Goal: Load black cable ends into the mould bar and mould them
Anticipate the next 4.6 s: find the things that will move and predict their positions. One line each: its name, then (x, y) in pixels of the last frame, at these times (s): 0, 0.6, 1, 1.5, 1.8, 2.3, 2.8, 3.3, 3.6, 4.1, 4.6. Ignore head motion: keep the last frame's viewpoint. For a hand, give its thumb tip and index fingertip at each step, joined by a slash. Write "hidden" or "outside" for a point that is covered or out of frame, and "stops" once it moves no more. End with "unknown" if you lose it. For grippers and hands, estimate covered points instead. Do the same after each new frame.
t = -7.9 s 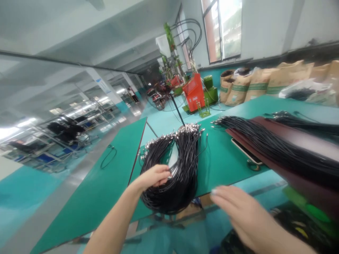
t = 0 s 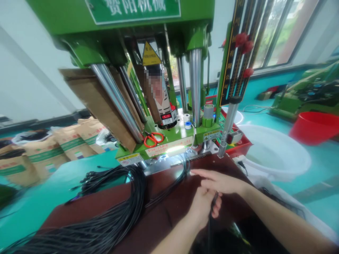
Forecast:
small bunch of black cables with metal plugs: (212, 210) (199, 209) (205, 219) (205, 224) (205, 218) (206, 222) (201, 216) (201, 222) (202, 224) (200, 221) (198, 219)
metal mould bar: hidden (194, 166) (214, 174) (213, 174) (216, 169) (214, 176) (213, 174) (209, 176) (209, 178) (210, 178) (211, 179)
left hand: (215, 182)/(218, 192) (203, 175)/(203, 181) (218, 188)/(212, 191) (221, 191)/(217, 195) (209, 180)/(209, 185) (216, 184)/(214, 191) (204, 177)/(207, 186) (210, 183)/(207, 190) (207, 181)/(207, 189) (205, 179)/(203, 187) (205, 177)/(203, 185)
right hand: (201, 179)/(192, 169) (210, 171)/(207, 170) (222, 179)/(221, 188) (222, 183)/(215, 178) (224, 180)/(220, 175) (222, 184)/(217, 178) (221, 183)/(217, 177) (219, 185)/(214, 179) (218, 187)/(213, 180) (220, 186)/(214, 180) (221, 187)/(214, 180)

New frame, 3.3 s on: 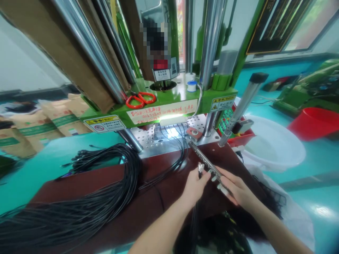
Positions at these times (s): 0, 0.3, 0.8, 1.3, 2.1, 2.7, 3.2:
small bunch of black cables with metal plugs: (196, 209) (197, 210) (195, 208) (194, 206) (192, 205) stops
left hand: (209, 172)/(205, 179) (206, 170)/(205, 177) (204, 168)/(201, 175) (205, 166)/(202, 174) (193, 161)/(192, 168) (199, 162)/(196, 169) (196, 161)/(195, 170)

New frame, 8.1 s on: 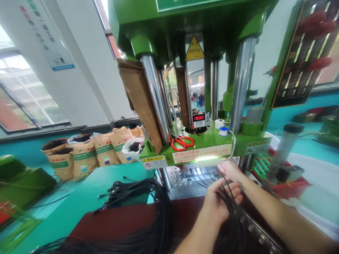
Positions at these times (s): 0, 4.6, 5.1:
small bunch of black cables with metal plugs: (248, 241) (204, 197) (202, 196)
metal mould bar: (260, 233) (207, 174) (201, 173)
left hand: (223, 179)/(229, 179) (203, 171)/(206, 176) (193, 169)/(192, 168)

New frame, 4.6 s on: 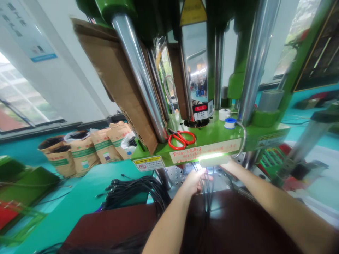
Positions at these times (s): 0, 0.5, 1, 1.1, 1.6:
left hand: (206, 166)/(208, 171) (195, 165)/(194, 163) (193, 166)/(195, 166) (195, 165)/(196, 166) (191, 166)/(192, 164)

